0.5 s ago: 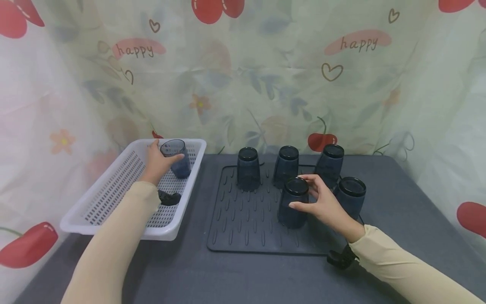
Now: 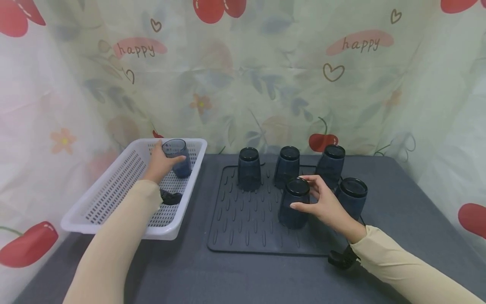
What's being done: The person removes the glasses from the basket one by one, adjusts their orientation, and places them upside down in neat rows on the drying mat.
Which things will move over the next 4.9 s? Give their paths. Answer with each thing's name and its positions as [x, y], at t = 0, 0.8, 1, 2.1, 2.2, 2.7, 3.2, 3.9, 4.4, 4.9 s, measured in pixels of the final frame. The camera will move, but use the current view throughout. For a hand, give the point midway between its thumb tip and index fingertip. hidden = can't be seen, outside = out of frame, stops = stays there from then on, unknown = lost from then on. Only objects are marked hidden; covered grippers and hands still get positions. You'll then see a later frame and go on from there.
translucent dark blue glass: [178, 158] [178, 158] [178, 159] [176, 161] [176, 161] [175, 163] [173, 168] [166, 163] [163, 153] [175, 145]
right hand: [294, 189] [294, 189] [294, 189] [294, 190] [294, 189] [294, 189] [294, 189] [294, 189] [293, 188] [297, 178]

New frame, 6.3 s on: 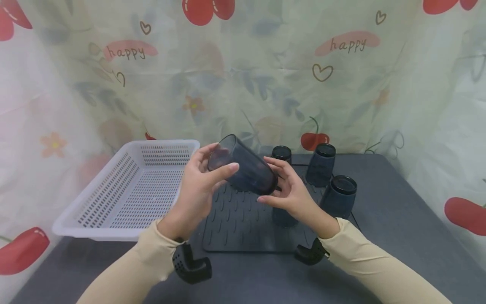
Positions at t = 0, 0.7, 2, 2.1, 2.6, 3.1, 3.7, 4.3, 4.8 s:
translucent dark blue glass: [243, 166] [250, 170] [257, 202] [258, 202] [258, 199] [255, 199] [246, 203] [240, 208] [240, 208]
left hand: [227, 154] [230, 160] [255, 210] [253, 209] [234, 208] [238, 237] [241, 253] stops
right hand: [261, 176] [266, 178] [260, 181] [260, 181] [260, 179] [255, 180] [245, 186] [239, 191] [239, 190]

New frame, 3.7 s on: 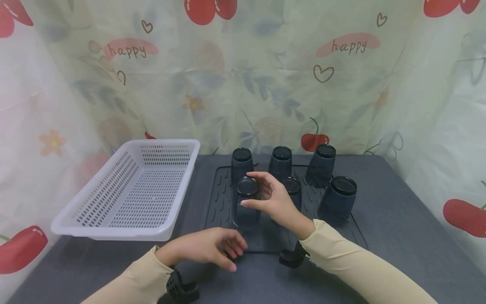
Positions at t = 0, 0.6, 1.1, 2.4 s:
right hand: [246, 186] [239, 191] stops

